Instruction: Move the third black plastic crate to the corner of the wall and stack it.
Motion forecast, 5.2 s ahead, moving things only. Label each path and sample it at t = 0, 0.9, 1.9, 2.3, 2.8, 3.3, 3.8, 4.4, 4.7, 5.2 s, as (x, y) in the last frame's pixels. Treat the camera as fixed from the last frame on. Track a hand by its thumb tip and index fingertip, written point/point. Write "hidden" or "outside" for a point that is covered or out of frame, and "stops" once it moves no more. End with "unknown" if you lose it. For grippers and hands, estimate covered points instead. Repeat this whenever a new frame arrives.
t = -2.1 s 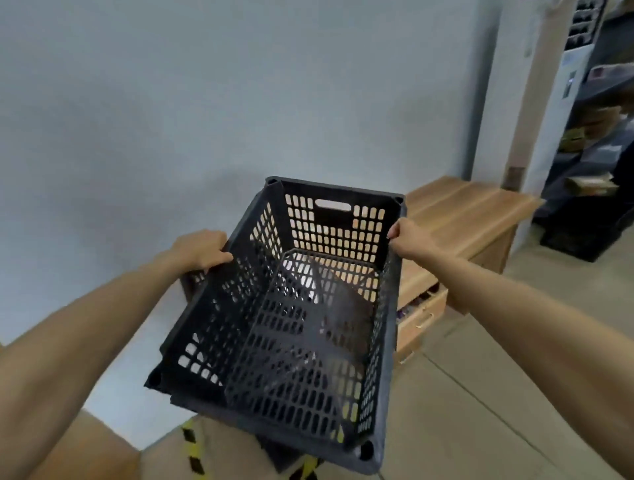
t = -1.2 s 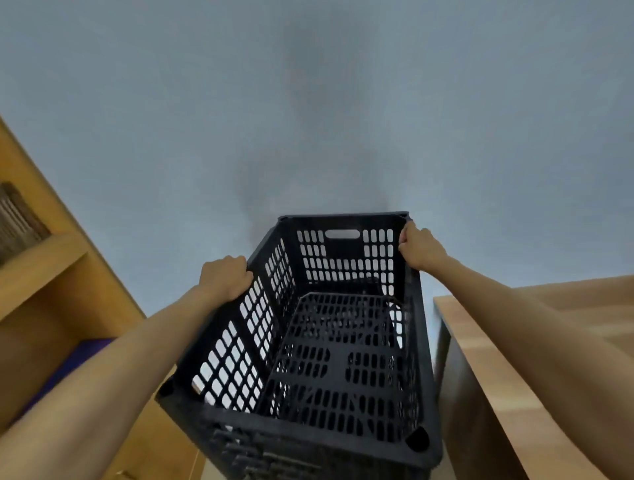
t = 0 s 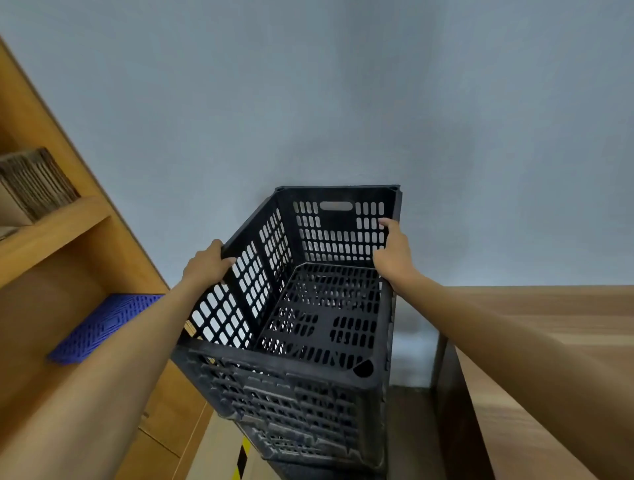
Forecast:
black plastic crate: (302, 312) (297, 301) (296, 307) (298, 305) (295, 308) (288, 315) (291, 332) (301, 362) (327, 368) (360, 356)
stack of black plastic crates: (317, 455) (317, 455) (317, 455) (317, 455) (317, 455) outside outside outside outside outside
left hand: (233, 258)/(222, 255) (224, 251)/(212, 249) (384, 272)/(364, 265) (395, 297)/(371, 256) (396, 305)/(377, 261) (389, 350)/(382, 291) (374, 401)/(380, 316) (349, 433)/(360, 347) (367, 416)/(364, 405) (389, 390)/(349, 362)
right hand: (381, 260)/(380, 220) (374, 242)/(366, 211) (390, 235)/(364, 226) (389, 272)/(370, 246) (385, 287)/(380, 256) (395, 313)/(385, 275) (399, 347)/(395, 291) (373, 392)/(389, 330) (373, 382)/(384, 322) (382, 377)/(389, 324)

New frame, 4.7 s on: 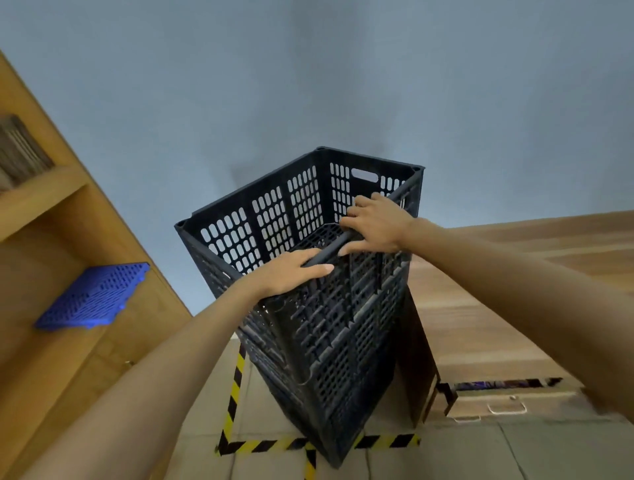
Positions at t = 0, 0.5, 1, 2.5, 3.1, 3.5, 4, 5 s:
black plastic crate: (307, 247) (329, 243) (335, 243) (306, 236) (300, 235) (295, 233) (292, 214) (270, 202)
stack of black plastic crates: (332, 386) (373, 373) (379, 366) (322, 358) (308, 352) (299, 346) (289, 317) (269, 302)
left hand: (335, 263)/(333, 266) (349, 256)/(322, 248) (325, 266)/(318, 242) (271, 262)/(263, 245) (267, 257)/(260, 235) (259, 252)/(250, 233) (256, 229)/(248, 212) (231, 218)/(222, 205)
right hand: (338, 251)/(344, 223) (344, 250)/(348, 229) (341, 250)/(359, 230) (293, 250)/(319, 235) (285, 244)/(312, 229) (278, 240)/(308, 226) (272, 219)/(298, 208) (244, 209)/(266, 201)

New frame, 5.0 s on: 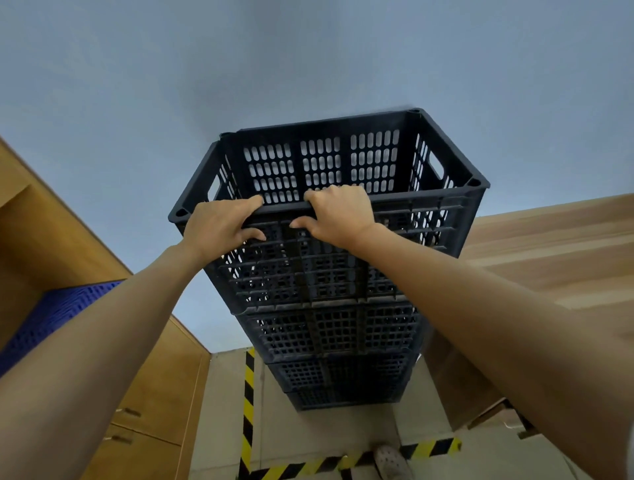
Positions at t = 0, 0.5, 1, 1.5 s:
black plastic crate: (325, 208) (323, 212) (337, 204) (348, 204)
stack of black plastic crates: (339, 354) (342, 360) (362, 344) (387, 348)
left hand: (266, 234)/(251, 215) (266, 236)/(247, 220) (281, 228)/(264, 213) (285, 242)/(272, 216)
right hand: (290, 220)/(317, 206) (361, 229)/(363, 193) (376, 215)/(374, 183) (377, 217)/(377, 187)

